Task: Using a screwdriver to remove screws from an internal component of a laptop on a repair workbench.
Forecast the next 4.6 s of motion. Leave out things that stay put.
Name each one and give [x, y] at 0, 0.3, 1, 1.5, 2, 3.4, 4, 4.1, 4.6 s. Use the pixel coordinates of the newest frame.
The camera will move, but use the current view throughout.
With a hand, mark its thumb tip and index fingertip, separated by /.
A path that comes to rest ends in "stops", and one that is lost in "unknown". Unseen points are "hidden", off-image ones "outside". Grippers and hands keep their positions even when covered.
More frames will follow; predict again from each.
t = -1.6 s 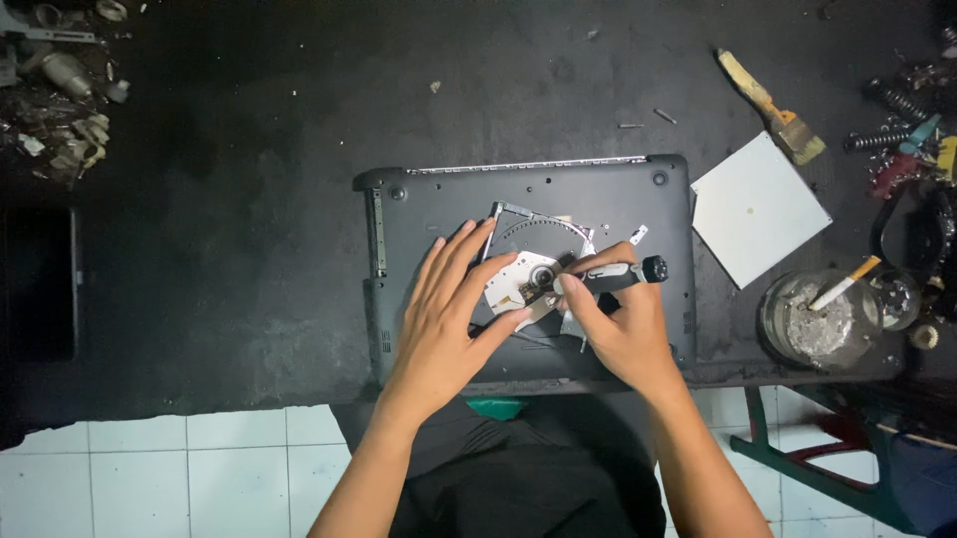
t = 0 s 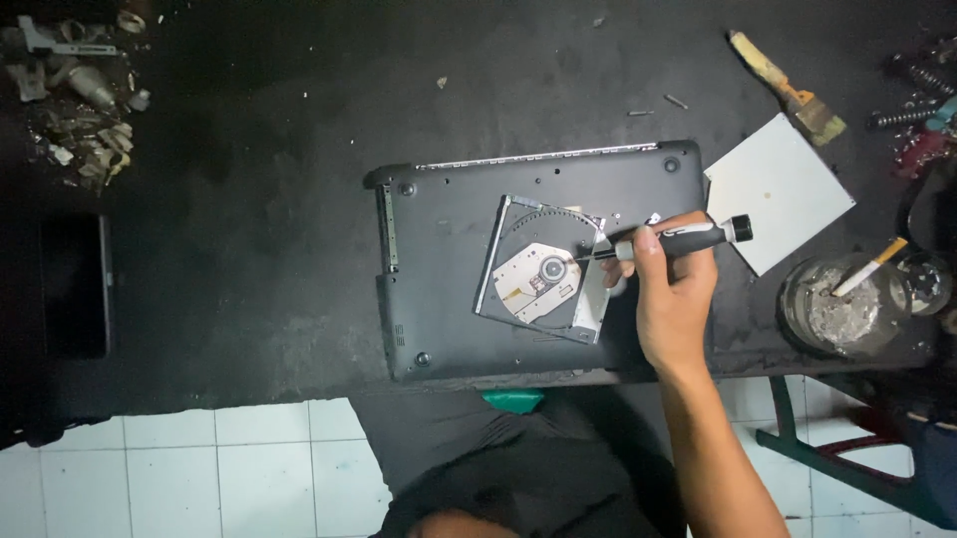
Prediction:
black and white screwdriver: [670, 242] [671, 242] [694, 236] [641, 256] [633, 259] [637, 253] [646, 257] [643, 254] [635, 255]
right hand: [646, 229]/[639, 238] [645, 231]/[648, 242] [679, 223]/[670, 212] [597, 252]/[609, 243] stops

